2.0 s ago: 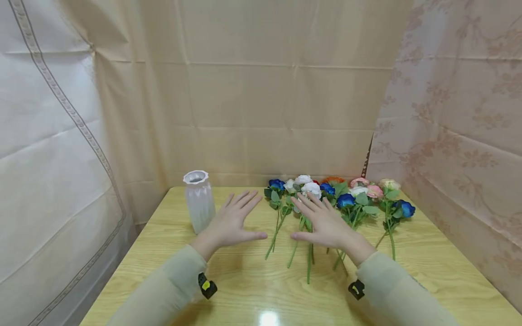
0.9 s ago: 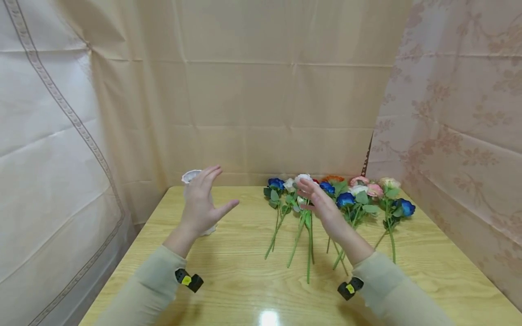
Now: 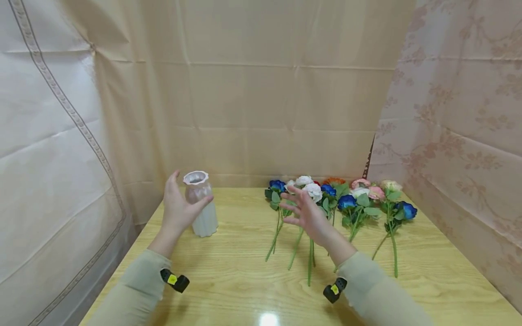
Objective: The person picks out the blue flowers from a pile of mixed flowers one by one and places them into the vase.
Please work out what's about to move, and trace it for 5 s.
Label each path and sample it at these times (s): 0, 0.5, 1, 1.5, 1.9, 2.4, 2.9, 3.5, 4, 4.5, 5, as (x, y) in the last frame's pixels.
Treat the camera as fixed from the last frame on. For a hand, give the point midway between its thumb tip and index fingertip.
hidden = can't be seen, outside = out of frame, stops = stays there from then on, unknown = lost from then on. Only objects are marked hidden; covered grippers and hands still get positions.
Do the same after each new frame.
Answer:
white ribbed vase: (201, 205) (201, 205) (200, 205) (200, 203) (201, 204) (206, 206) (212, 207) (220, 210) stops
left hand: (196, 183) (195, 187) (197, 191) (200, 192) (199, 191) (204, 193) (212, 195) (220, 198) stops
right hand: (296, 188) (278, 196) (263, 202) (256, 204) (259, 204) (268, 205) (282, 205) (296, 200) (299, 192) (292, 185) (285, 183)

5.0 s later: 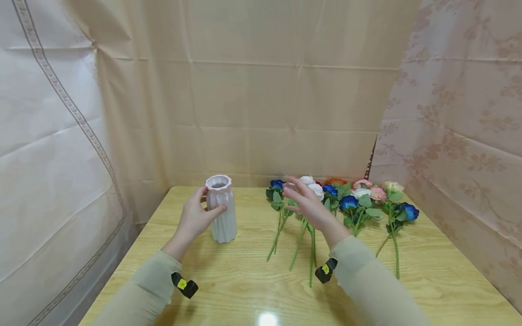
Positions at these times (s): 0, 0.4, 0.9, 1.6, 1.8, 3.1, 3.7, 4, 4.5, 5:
blue rose with leafy stem: (280, 207) (280, 207) (280, 207) (286, 209) (286, 209) (280, 216) stops
right hand: (287, 183) (284, 185) (280, 197) (291, 204) (292, 205) (286, 210) (288, 203) (290, 195) (291, 203) (284, 211)

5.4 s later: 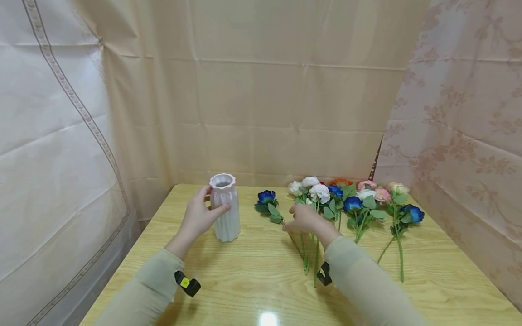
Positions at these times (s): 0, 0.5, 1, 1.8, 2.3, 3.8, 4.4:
blue rose with leafy stem: (281, 218) (281, 218) (281, 219) (278, 219) (278, 218) (287, 190) (293, 185)
right hand: (287, 220) (287, 232) (288, 237) (290, 238) (290, 238) (286, 211) (292, 205)

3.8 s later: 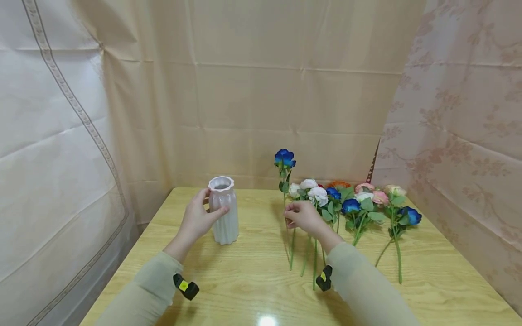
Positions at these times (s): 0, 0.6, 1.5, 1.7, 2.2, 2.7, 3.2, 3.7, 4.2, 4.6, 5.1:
blue rose with leafy stem: (285, 192) (291, 187) (297, 186) (298, 185) (298, 184) (296, 184) (295, 186) (292, 188) (289, 190) (287, 191) (284, 193)
left hand: (223, 198) (223, 197) (222, 196) (219, 191) (212, 178) (233, 182) (250, 185) (264, 191) (276, 192) (280, 194) (283, 196)
right hand: (284, 213) (290, 206) (296, 206) (297, 206) (297, 205) (296, 206) (295, 207) (292, 210) (289, 212) (288, 213) (286, 216)

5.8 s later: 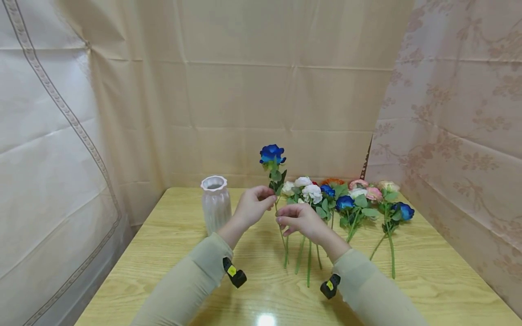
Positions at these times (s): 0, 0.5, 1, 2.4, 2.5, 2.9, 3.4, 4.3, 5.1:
blue rose with leafy stem: (275, 195) (274, 195) (270, 192) (242, 170) (239, 168) (226, 162) (212, 158) (189, 149) (178, 139)
left hand: (277, 196) (276, 196) (272, 194) (243, 171) (240, 169) (227, 163) (214, 159) (192, 150) (181, 140)
right hand: (277, 218) (278, 218) (282, 216) (281, 204) (279, 203) (273, 200) (269, 197) (256, 198) (249, 192)

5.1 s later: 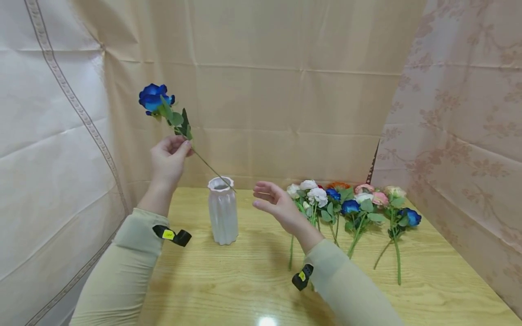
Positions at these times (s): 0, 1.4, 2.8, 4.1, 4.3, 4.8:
blue rose with leafy stem: (187, 139) (180, 136) (215, 167) (227, 177) stops
left hand: (190, 141) (184, 138) (214, 169) (218, 175) (216, 173) (213, 177)
right hand: (255, 193) (254, 192) (258, 201) (260, 199) (261, 198) (266, 204)

